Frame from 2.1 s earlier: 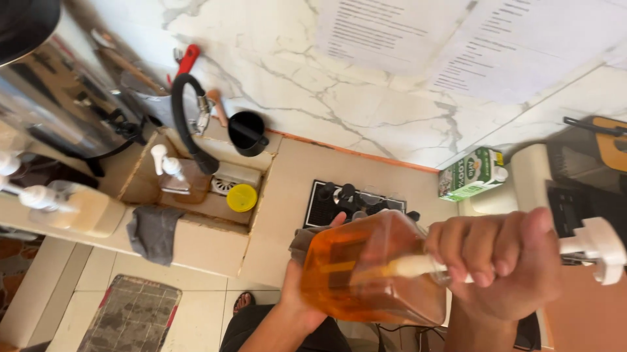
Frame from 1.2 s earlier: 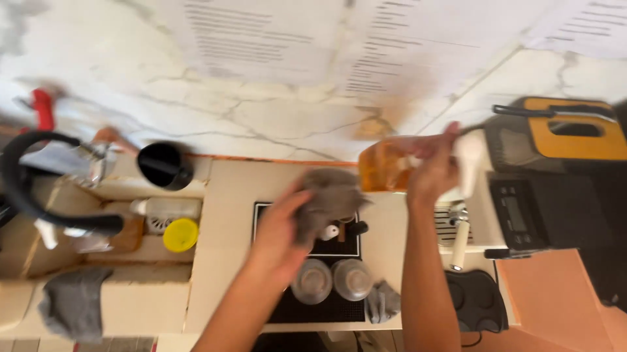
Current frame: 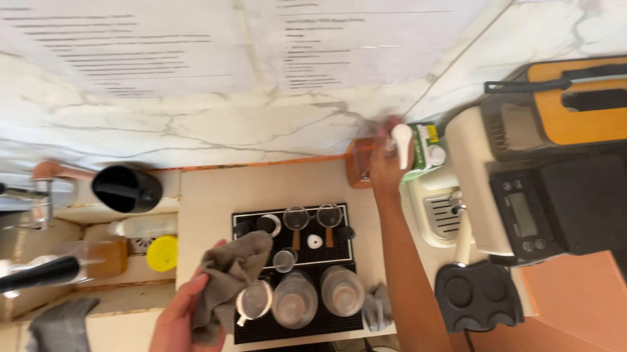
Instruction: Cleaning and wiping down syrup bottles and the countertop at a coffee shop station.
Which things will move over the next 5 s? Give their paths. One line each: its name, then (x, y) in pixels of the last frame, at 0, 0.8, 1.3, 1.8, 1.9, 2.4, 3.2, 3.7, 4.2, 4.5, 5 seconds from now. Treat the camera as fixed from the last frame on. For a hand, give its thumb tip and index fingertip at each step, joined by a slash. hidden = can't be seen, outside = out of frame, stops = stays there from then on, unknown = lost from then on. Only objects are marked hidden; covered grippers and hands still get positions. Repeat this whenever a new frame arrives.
pump bottle full of amber syrup: (365, 162) (389, 161) stops
nearly empty vanilla syrup pump bottle: (93, 260) (93, 260) (98, 265) (51, 281) (1, 311) outside outside outside outside outside outside
brownish-grey wiping cloth: (230, 279) outside outside outside outside hidden hidden outside outside outside outside
left hand: (202, 276)/(224, 246) outside outside outside outside outside outside/(7, 350) outside outside outside outside
right hand: (383, 134)/(391, 130) (137, 333)/(114, 312) (66, 276)/(60, 257) outside outside outside outside outside outside outside outside

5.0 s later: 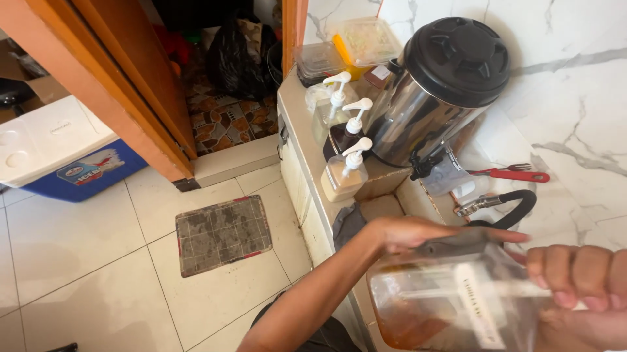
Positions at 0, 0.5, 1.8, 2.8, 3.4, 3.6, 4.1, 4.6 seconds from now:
nearly empty vanilla syrup pump bottle: (451, 298) (407, 216) outside outside outside outside outside outside
brownish-grey wiping cloth: (456, 242) (410, 253) (421, 329) (522, 332) (493, 331) (489, 338) (445, 317) (354, 265)
left hand: (468, 236)/(511, 238) (395, 243)/(422, 232) (428, 311)/(446, 333) (524, 315)/(532, 319) (496, 314)/(500, 316) (492, 317)/(496, 322) (447, 298)/(454, 303) (343, 254)/(356, 251)
right hand: (621, 298)/(607, 311) (506, 252)/(464, 259) outside outside outside outside outside (421, 249)/(430, 236)

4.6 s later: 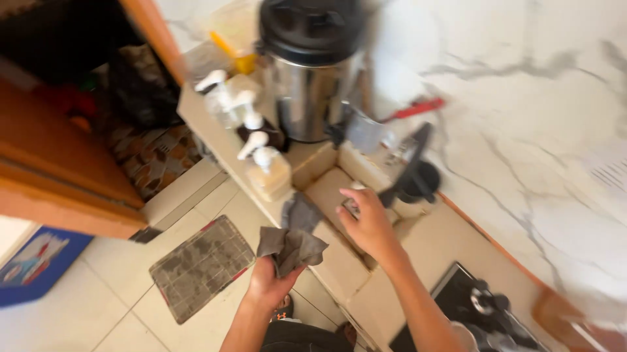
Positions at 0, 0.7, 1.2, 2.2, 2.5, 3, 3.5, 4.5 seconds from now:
dark chocolate syrup pump bottle: (263, 137) (267, 145) (269, 126) (354, 233) (365, 219) (352, 222) (372, 253) (362, 259)
brownish-grey wiping cloth: (290, 248) (164, 298) (198, 267) (275, 222) (243, 251) (307, 245) (334, 234) hidden
left hand: (274, 242)/(288, 234) (142, 300)/(161, 286) (176, 268)/(196, 256) (300, 212)/(332, 198) (237, 246)/(266, 213) (344, 284)/(291, 239) (319, 207)/(379, 184) (335, 249)/(353, 257)
right hand: (339, 208)/(343, 192) (250, 134)/(252, 117) (244, 110)/(244, 93) (384, 180)/(381, 175) (430, 120)/(425, 165) (382, 171)/(371, 215) (433, 183)/(431, 232) (466, 182)/(430, 241)

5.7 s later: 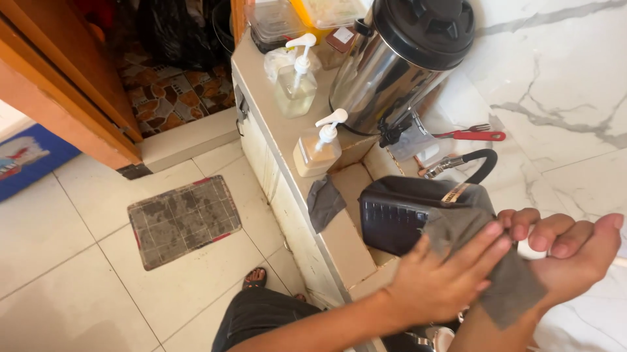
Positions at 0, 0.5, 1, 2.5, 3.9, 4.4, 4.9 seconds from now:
dark chocolate syrup pump bottle: (421, 217) (408, 225) (477, 305) outside (539, 328) stops
brownish-grey wiping cloth: (480, 254) (488, 239) (422, 234) (483, 318) (447, 294) (378, 246) (322, 253)
left hand: (484, 283)/(501, 241) (514, 221)/(499, 199) (416, 242)/(455, 252) (485, 297)/(500, 308) (423, 269)/(440, 270) (356, 250)/(376, 244) (306, 238)/(326, 235)
right hand: (619, 233)/(562, 261) (596, 256)/(570, 288) outside outside (511, 253)/(505, 255) unknown

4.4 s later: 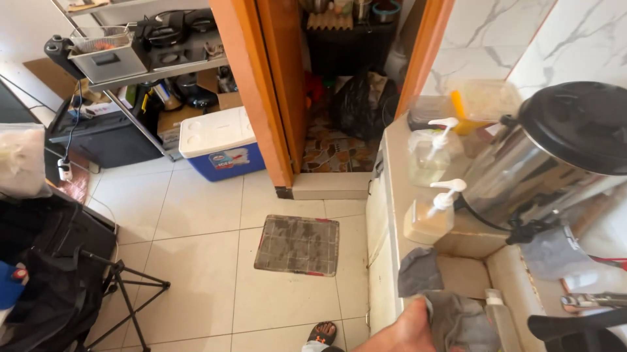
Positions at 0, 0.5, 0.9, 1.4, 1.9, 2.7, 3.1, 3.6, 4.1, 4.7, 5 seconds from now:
pump bottle of cream-coloured syrup: (428, 220) (428, 220) (428, 220) (433, 226) (442, 225) (495, 279) (499, 282) (510, 334) (529, 325) (531, 351) outside
brownish-grey wiping cloth: (458, 321) (397, 289) (372, 277) (375, 278) (350, 272) (425, 254) (457, 271) (567, 288) outside (469, 318) (508, 314)
left hand: (432, 311)/(458, 318) (388, 269)/(407, 276) (366, 260)/(386, 267) (367, 261)/(388, 266) (345, 259)/(364, 260) (442, 266)/(468, 273) (467, 284)/(467, 241) (540, 304)/(556, 308) (489, 297)/(520, 320) (480, 328)/(487, 294) (508, 342)/(519, 320)

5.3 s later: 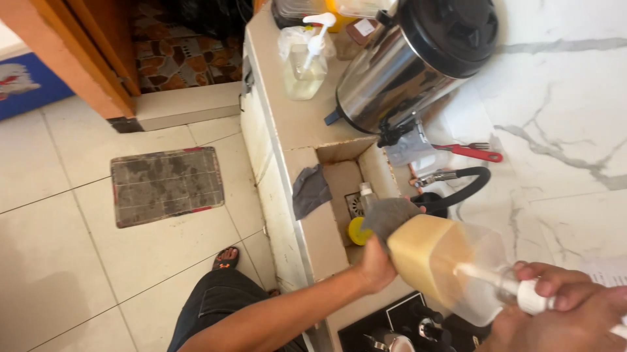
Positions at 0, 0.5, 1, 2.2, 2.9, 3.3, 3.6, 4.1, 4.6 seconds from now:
pump bottle of cream-coloured syrup: (449, 264) (441, 289) (468, 299) (477, 297) (496, 332) (548, 316) (516, 327) (506, 329) (517, 338)
brownish-grey wiping cloth: (388, 219) (405, 239) (429, 267) (416, 244) (452, 275) (429, 297) (424, 287) (446, 305) (429, 294)
left hand: (394, 222)/(414, 203) (408, 256)/(437, 277) (426, 291)/(451, 257) (418, 255)/(433, 234) (456, 277)/(472, 295) (424, 275)/(446, 281) (427, 275)/(444, 285) (447, 286)/(458, 298) (426, 280)/(443, 291)
right hand: (615, 306)/(560, 315) (612, 319)/(556, 335) outside/(585, 348) outside outside outside/(585, 335) (539, 307)/(519, 317) (508, 308)/(510, 329) outside

